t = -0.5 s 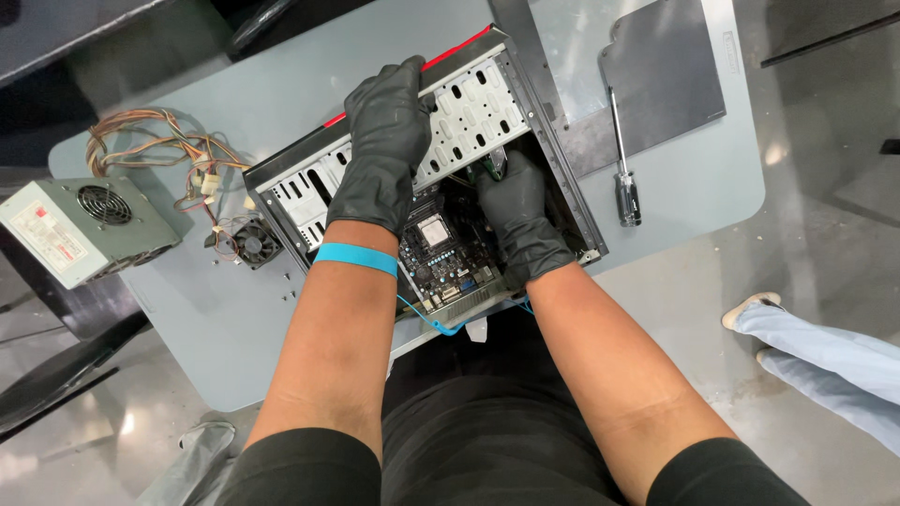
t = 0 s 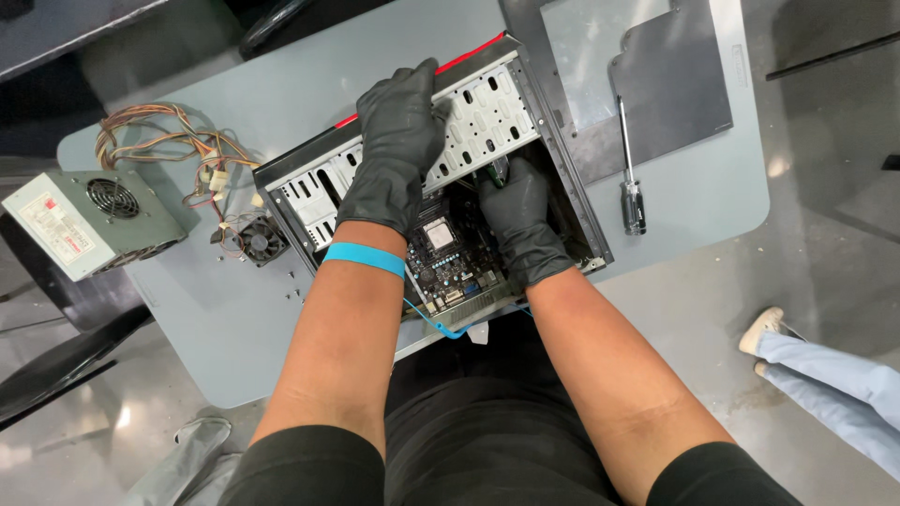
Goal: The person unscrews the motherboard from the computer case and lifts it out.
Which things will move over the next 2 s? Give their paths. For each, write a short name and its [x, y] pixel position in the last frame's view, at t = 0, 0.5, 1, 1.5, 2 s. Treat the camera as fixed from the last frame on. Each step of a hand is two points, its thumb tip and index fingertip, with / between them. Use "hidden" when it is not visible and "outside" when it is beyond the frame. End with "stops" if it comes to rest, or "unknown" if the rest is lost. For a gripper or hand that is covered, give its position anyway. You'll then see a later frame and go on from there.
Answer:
left hand: [448, 106]/[439, 63] [445, 197]/[463, 79] stops

